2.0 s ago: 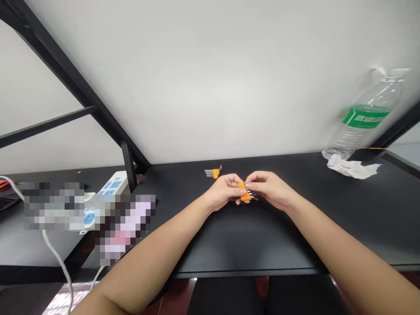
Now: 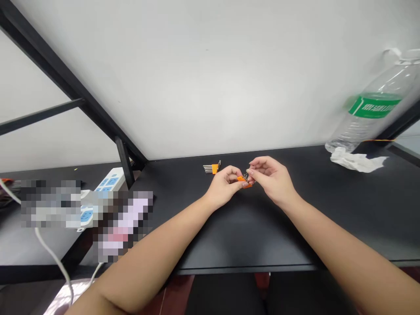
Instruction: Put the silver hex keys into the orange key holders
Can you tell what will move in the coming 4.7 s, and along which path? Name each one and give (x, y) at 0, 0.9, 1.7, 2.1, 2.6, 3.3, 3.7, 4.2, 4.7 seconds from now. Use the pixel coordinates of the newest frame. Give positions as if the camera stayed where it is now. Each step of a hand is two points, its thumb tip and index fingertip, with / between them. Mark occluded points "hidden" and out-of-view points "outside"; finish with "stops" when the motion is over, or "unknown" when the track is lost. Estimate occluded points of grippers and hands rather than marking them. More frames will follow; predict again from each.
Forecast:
orange holder with hex keys: (245, 181) (243, 181) (249, 181) (271, 163) (276, 161) (284, 158) stops
orange hex key holder: (215, 168) (215, 168) (215, 168) (216, 170) (226, 176) (234, 183) (235, 178) (232, 181) (237, 182)
left hand: (250, 184)/(241, 179) (248, 183)/(239, 177) (235, 178)/(233, 172) (217, 174)/(220, 169) (228, 181)/(231, 171) (239, 179)/(237, 178) (238, 178)/(240, 178) (236, 179)/(239, 179) (240, 181)/(243, 182)
right hand: (248, 171)/(251, 167) (244, 176)/(238, 173) (249, 169)/(249, 175) (270, 166)/(272, 158) (266, 167)/(265, 159) (242, 178)/(237, 178) (241, 177)/(239, 178) (260, 174)/(254, 174) (246, 186)/(241, 182)

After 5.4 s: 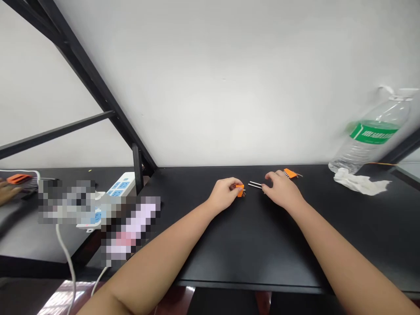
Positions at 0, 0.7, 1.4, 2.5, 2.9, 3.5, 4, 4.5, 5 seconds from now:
orange hex key holder: (240, 190) (244, 189) (238, 188) (241, 188) (241, 189) (245, 191) (247, 193) (241, 191) (241, 189)
right hand: (264, 185)/(264, 180) (251, 190)/(247, 190) (263, 187)/(261, 184) (260, 190)/(256, 187) (262, 190)/(255, 186) (254, 197)/(250, 194) (252, 199)/(253, 198) (263, 195)/(262, 194) (262, 191)/(256, 187)

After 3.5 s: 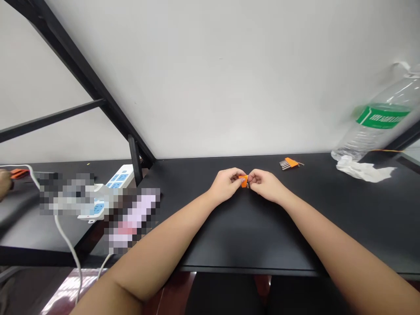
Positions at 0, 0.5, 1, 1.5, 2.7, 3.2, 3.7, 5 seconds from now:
right hand: (253, 187)/(250, 184) (252, 189)/(252, 188) (262, 185)/(261, 185) (262, 181)/(255, 178) (258, 186)/(256, 185) (262, 187)/(260, 186) (259, 181)/(252, 178) (258, 185)/(258, 188)

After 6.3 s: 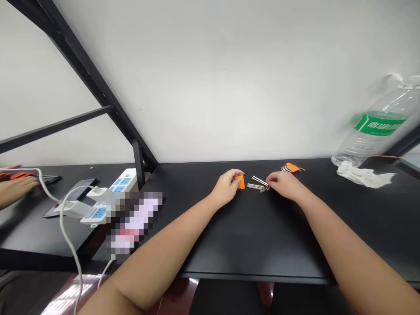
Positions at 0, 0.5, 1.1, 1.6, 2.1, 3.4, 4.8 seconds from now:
orange hex key holder: (241, 182) (239, 179) (244, 186) (252, 185) (250, 185) (251, 193) (250, 189)
large silver hex key: (260, 179) (256, 174) (251, 180) (248, 175) hidden hidden hidden
long silver hex key: (259, 182) (259, 182) hidden hidden (262, 183) (257, 185) (250, 181)
left hand: (240, 178)/(244, 174) (240, 173)/(243, 174) (249, 179)/(249, 179) (252, 182)/(247, 176) (250, 183)/(252, 176) (251, 191)/(258, 186) (253, 186)/(252, 179)
right hand: (272, 183)/(268, 185) (265, 178)/(264, 178) (259, 179)/(252, 183) (265, 178)/(260, 176) (271, 184)/(269, 183) (268, 183)/(260, 188) (255, 183)/(246, 183)

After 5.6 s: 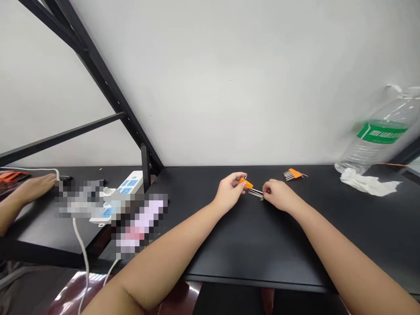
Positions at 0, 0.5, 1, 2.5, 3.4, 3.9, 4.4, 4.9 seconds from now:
orange hex key holder: (246, 184) (246, 183) (247, 188) (251, 196) (244, 185) (246, 189) stops
medium silver hex key: hidden hidden hidden hidden (266, 188) (255, 189) (255, 189) hidden
left hand: (247, 182)/(247, 176) (246, 184)/(246, 172) (246, 183)/(247, 176) (257, 188)/(253, 182) (248, 194)/(249, 177) (250, 195)/(251, 179) (254, 200)/(255, 184) (253, 195)/(256, 183)
right hand: (267, 192)/(265, 195) (269, 194)/(265, 193) (264, 184)/(257, 186) (258, 192)/(257, 192) (275, 196)/(275, 197) (266, 191)/(260, 194) (267, 193)/(259, 198) (263, 193)/(263, 196)

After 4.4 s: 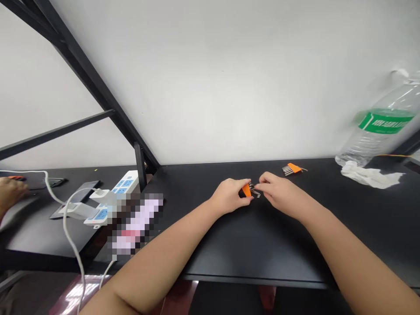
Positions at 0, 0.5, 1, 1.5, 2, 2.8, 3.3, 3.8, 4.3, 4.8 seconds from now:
thin silver hex key: hidden hidden hidden (260, 199) (260, 199) (257, 199) (258, 189) (255, 188) (255, 191) (252, 189)
left hand: (252, 200)/(253, 183) (251, 195)/(254, 183) (252, 192)/(252, 188) (251, 194)/(251, 178) (251, 197)/(251, 177) (249, 191)/(252, 185) (249, 194)/(249, 175) (249, 193)/(249, 177) (251, 197)/(253, 181) (252, 195)/(251, 178)
right hand: (265, 193)/(257, 198) (262, 192)/(262, 195) (267, 194)/(265, 195) (267, 189)/(266, 194) (264, 188)/(260, 194) (264, 200)/(266, 199) (269, 197)/(270, 201) (266, 190)/(263, 194) (265, 189)/(261, 194) (255, 189)/(251, 194)

